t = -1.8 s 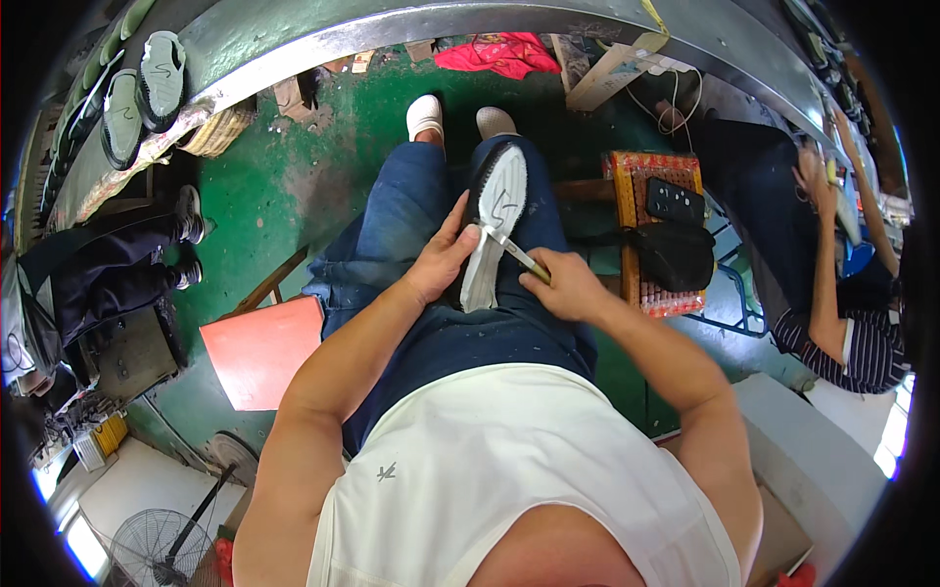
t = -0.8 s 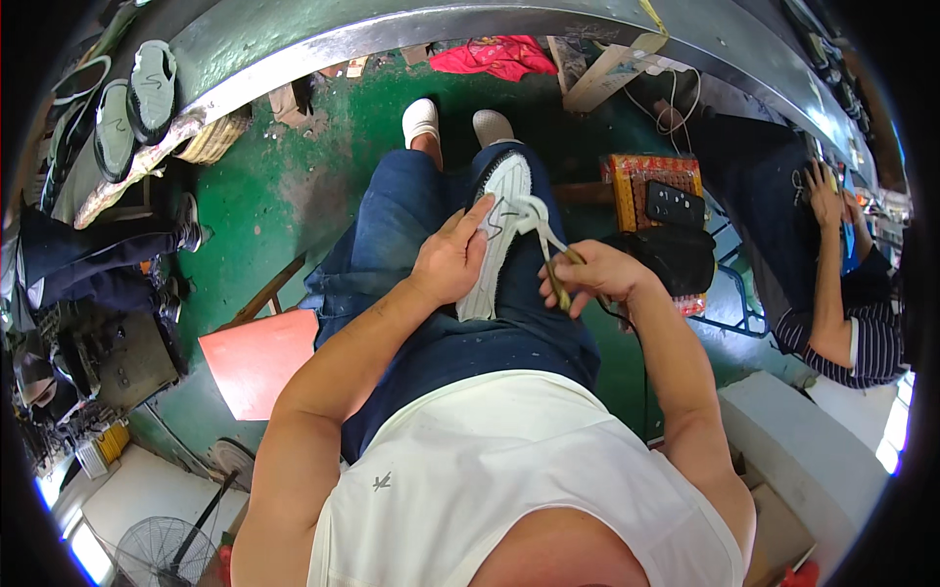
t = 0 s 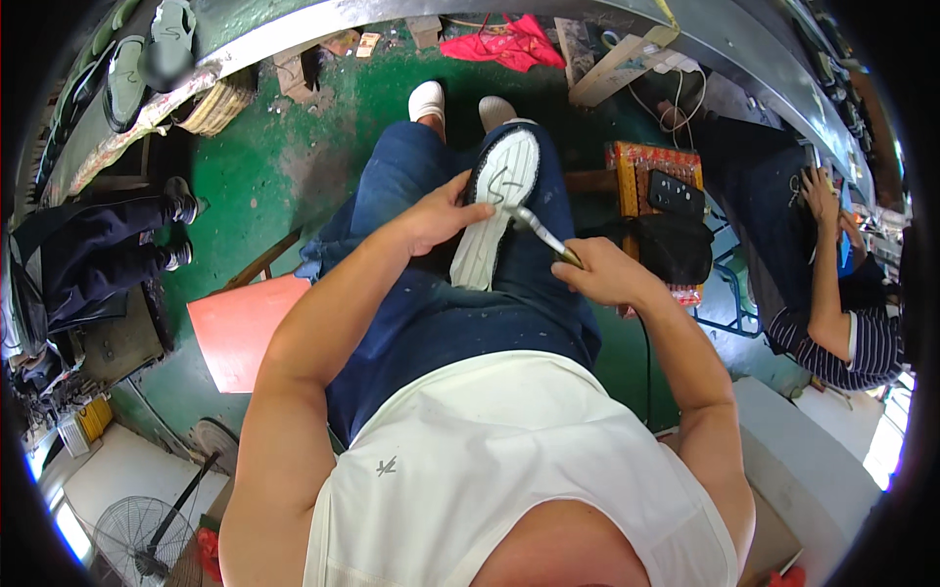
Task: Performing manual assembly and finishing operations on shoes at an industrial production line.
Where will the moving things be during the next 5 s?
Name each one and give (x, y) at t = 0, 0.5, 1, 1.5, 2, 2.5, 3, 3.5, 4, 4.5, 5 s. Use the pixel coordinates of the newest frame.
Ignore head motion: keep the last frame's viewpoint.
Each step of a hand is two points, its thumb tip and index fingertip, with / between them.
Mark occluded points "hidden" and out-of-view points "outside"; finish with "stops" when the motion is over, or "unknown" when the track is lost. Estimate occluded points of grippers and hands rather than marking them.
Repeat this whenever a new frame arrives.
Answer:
metal lasting pliers: (546, 238) (520, 273) (520, 243) (708, 9) (710, 13) (724, 33) (728, 35) (729, 24) (584, 141) (583, 175) (558, 191)
black shoe with white insole: (493, 205) (497, 202) (505, 203) outside outside outside stops
black shoe with white insole: (125, 82) (125, 82) (125, 82) (125, 82) (125, 82) (125, 82) (125, 82) (125, 82) (96, 116) (462, 175) (466, 178)
left hand: (497, 208)/(493, 182) (489, 210)/(472, 172) (491, 267)/(465, 200) outside outside outside outside (203, 38)/(181, 46) (109, 136)/(112, 141) (445, 216)/(404, 158) (498, 108)/(491, 105)
right hand: (555, 273)/(566, 273) (539, 290)/(544, 279) (527, 264)/(540, 261) (710, 23)/(727, 31) (716, 27)/(733, 32) (727, 44)/(743, 46) (730, 47)/(745, 52) (729, 35)/(748, 41) (588, 159)/(584, 162) (572, 195)/(571, 189) (557, 229)/(552, 226)

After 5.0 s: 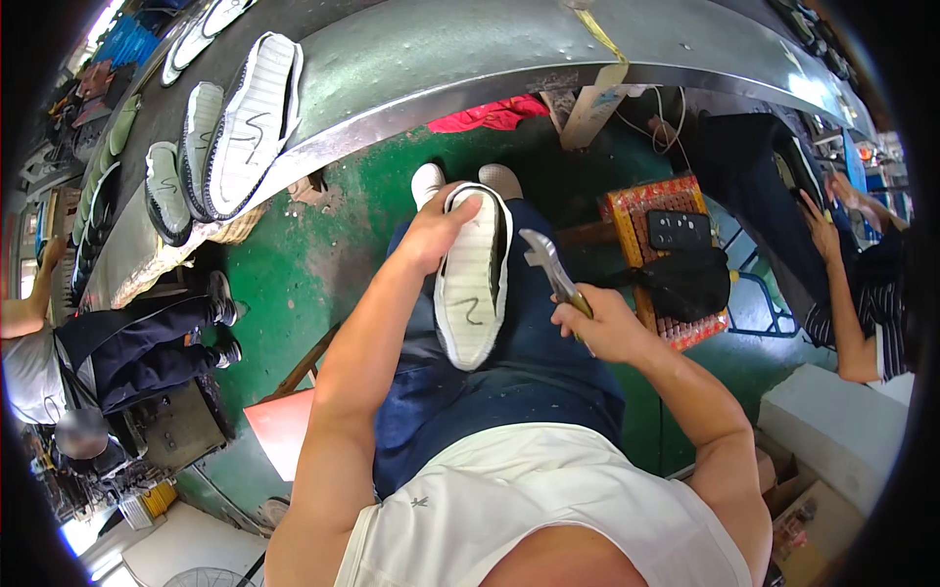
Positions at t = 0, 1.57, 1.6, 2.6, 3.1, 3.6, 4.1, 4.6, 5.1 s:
metal lasting pliers: (557, 274) (531, 285) (534, 285) (504, 307) (517, 249) (498, 259) (590, 268) (560, 293) (540, 282)
black shoe with white insole: (472, 276) (488, 288) (491, 289) (493, 271) (485, 275) (483, 275) (462, 267) (497, 290) (509, 289)
left hand: (484, 204)/(480, 197) (457, 301)/(450, 260) (462, 304)/(455, 259) (445, 269)/(460, 263) (473, 278)/(464, 239) (462, 298)/(436, 265) (434, 299)/(396, 216) (489, 288)/(484, 253) (489, 277)/(482, 278)
right hand: (560, 314)/(558, 309) (503, 300)/(519, 282) (506, 303)/(519, 287) (526, 332)/(533, 316) (538, 273)/(546, 263) (507, 278)/(524, 277) (593, 280)/(578, 287) (574, 327)/(574, 319) (554, 308)/(564, 314)

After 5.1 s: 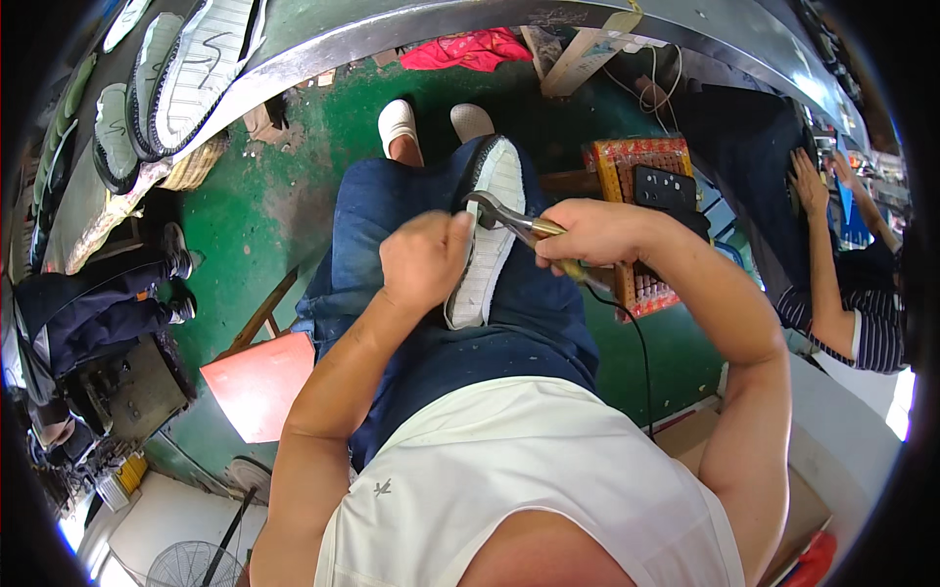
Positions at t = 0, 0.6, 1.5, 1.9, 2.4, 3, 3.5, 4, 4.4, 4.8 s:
metal lasting pliers: (521, 226) (504, 232) (503, 182) (542, 216) (501, 269) (518, 293) (526, 249) (539, 234) (545, 202) (546, 166)
black shoe with white insole: (485, 232) (472, 229) (476, 237) (473, 238) (467, 239) (481, 233) (484, 233) (427, 45) outside outside
left hand: (464, 218)/(455, 219) (463, 197)/(466, 184) (494, 204)/(481, 198) (492, 210)/(476, 197) (485, 205)/(474, 194) (487, 246)/(453, 199) (477, 286)/(437, 230) (395, 76)/(376, 42) outside (124, 63)/(112, 71)
right hand: (536, 255)/(545, 262) (505, 252)/(510, 267) (522, 189)/(535, 210) (550, 246)/(568, 257) (518, 287)/(520, 265) (549, 310)/(559, 299) (549, 282)/(553, 286) (551, 241)/(536, 260) (564, 208)/(543, 238) (560, 160)/(548, 196)

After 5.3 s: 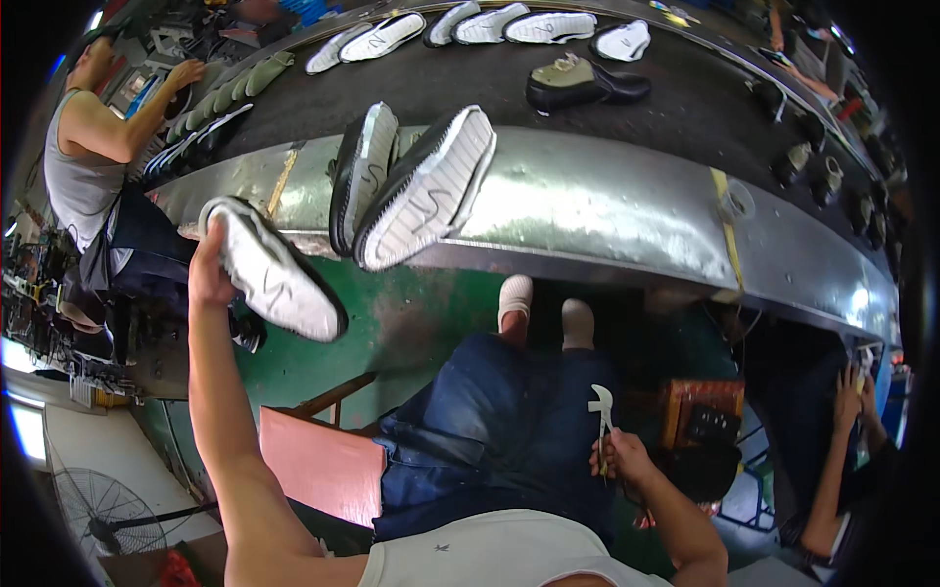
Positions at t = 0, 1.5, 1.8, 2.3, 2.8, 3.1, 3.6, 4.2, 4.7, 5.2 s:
metal lasting pliers: (604, 421) (561, 409) (558, 414) (577, 383) (547, 373) (585, 387) (585, 453) (574, 448) (559, 444) (579, 414)
black shoe with white insole: (275, 270) (527, 425) (526, 423) (527, 426) (533, 441) (539, 418) (557, 426) (563, 420) (549, 403) (551, 413)
left hand: (215, 221)/(240, 212) (524, 388)/(529, 357) (525, 383)/(527, 356) (519, 415)/(519, 366) (528, 478)/(508, 407) (533, 423)/(523, 391) (530, 439)/(553, 418) (535, 461)/(534, 407) (510, 395)/(522, 392) (539, 419)/(546, 384)
right hand: (618, 425)/(597, 449) (564, 437)/(568, 426) (571, 441)/(579, 431) (564, 416)/(573, 404) (541, 407)/(539, 397) (564, 413)/(571, 413) (572, 453)/(568, 432) (597, 467)/(595, 436) (568, 474)/(574, 456) (590, 439)/(597, 431)

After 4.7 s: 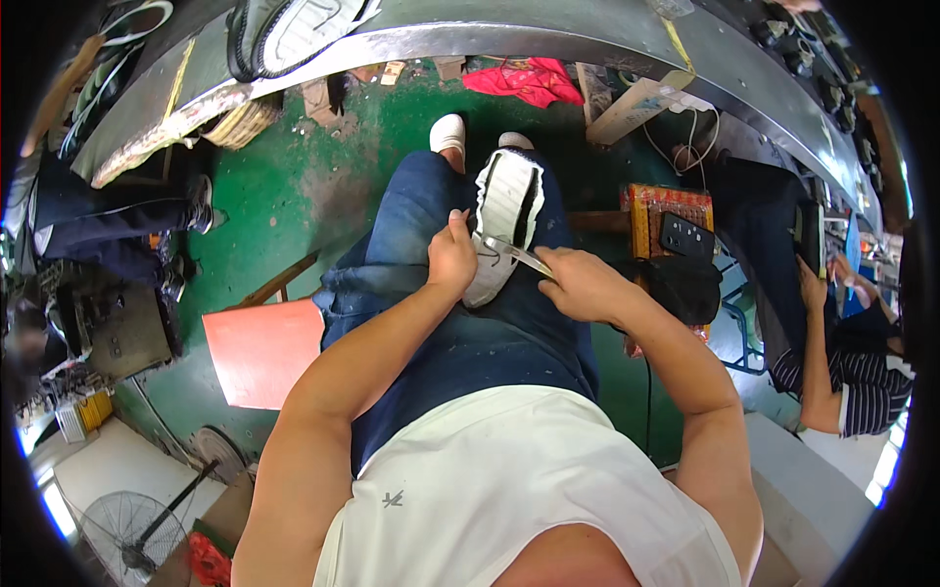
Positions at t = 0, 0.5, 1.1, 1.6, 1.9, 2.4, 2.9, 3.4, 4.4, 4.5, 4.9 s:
metal lasting pliers: (521, 257) (537, 222) (522, 190) (523, 188) (520, 217) (602, 229) (563, 260) (548, 247) (540, 257) (549, 254) (543, 188)
black shoe with white insole: (501, 226) (504, 236) (494, 241) (490, 239) (495, 237) (501, 197) (490, 249) (506, 251) (489, 252) (494, 251) (503, 257)
left hand: (454, 213)/(468, 214) (492, 231)/(492, 190) (487, 228)/(488, 186) (478, 234)/(455, 212) (486, 252)/(462, 212) (494, 205)/(472, 122) (502, 248)/(483, 212) (503, 239)/(489, 249) (507, 206)/(507, 204) (514, 207)/(510, 207) (521, 215)/(493, 210)
right hand: (540, 290)/(542, 269) (555, 249)/(561, 240) (528, 202)/(542, 205) (535, 211)/(546, 223) (528, 238)/(543, 245) (598, 240)/(587, 248) (574, 300)/(575, 291) (560, 269)/(557, 277) (542, 270)/(530, 277) (560, 274)/(540, 280) (557, 217)/(564, 235)

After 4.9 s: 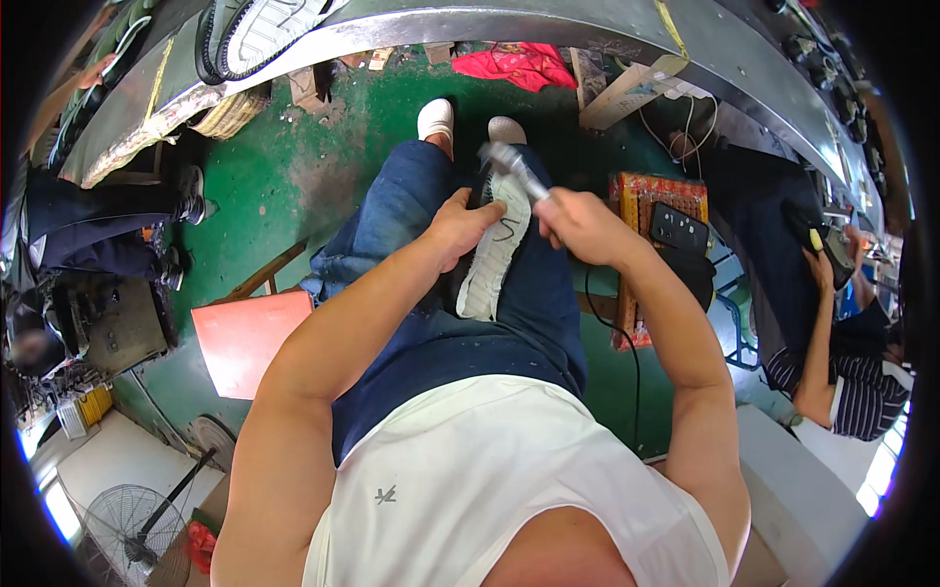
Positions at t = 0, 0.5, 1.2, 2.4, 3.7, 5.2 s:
metal lasting pliers: (524, 178) (516, 266) (526, 293) (544, 253) hidden (545, 223)
black shoe with white insole: (493, 242) (490, 236) (500, 237) (480, 66) outside outside
black shoe with white insole: (213, 38) (213, 38) (213, 38) (213, 38) hidden outside
black shoe with white insole: hidden hidden hidden hidden outside (151, 40)
left hand: (503, 205)/(477, 199) (505, 210)/(487, 203) (502, 247)/(477, 198) (453, 106)/(458, 63) outside outside
right hand: (538, 208)/(547, 225) (546, 292)/(547, 275) (552, 320)/(557, 309) (554, 270)/(549, 286) (567, 154)/(562, 170) (557, 226)/(547, 252)

